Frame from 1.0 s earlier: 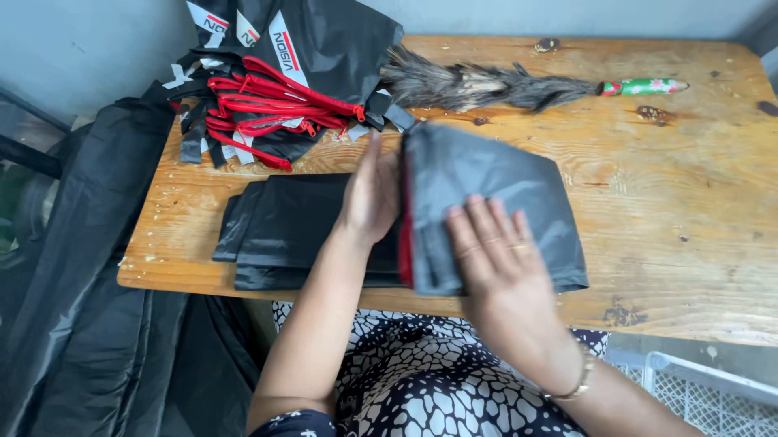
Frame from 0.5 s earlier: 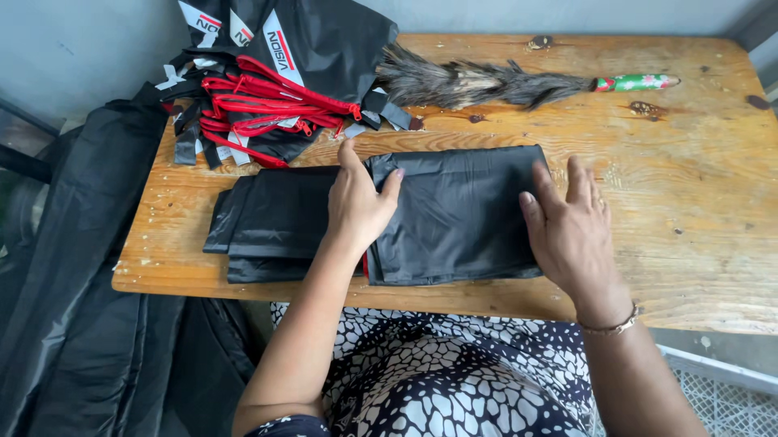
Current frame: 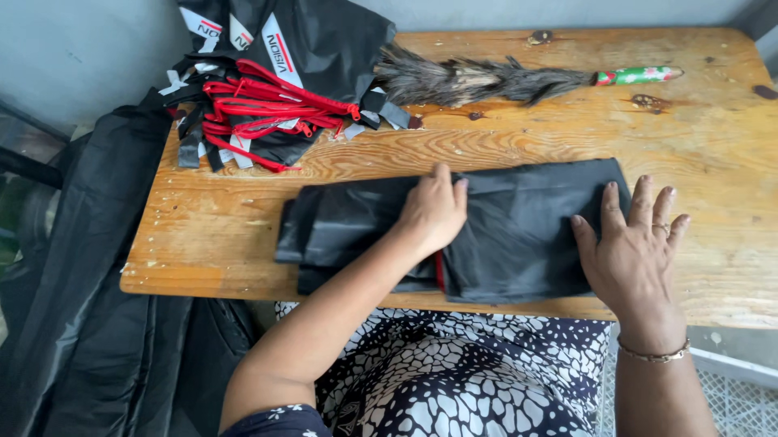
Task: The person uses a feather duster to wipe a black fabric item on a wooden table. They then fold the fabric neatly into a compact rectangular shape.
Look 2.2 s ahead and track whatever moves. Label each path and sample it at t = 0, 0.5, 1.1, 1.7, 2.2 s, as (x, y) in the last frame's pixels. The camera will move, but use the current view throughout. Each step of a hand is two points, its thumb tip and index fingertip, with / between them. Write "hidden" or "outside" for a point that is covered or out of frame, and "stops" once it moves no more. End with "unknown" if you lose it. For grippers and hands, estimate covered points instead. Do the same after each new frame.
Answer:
folded black fabric: (456, 235) (516, 240) (508, 239) (515, 226) (510, 220)
left hand: (464, 181)/(448, 186) (503, 234)/(473, 184) (498, 255)/(467, 221) (426, 298)/(448, 251) (422, 273)/(428, 256)
right hand: (570, 222)/(606, 188) (539, 224)/(590, 188) (482, 231)/(529, 191) (469, 237)/(494, 216) (435, 283)/(474, 224)

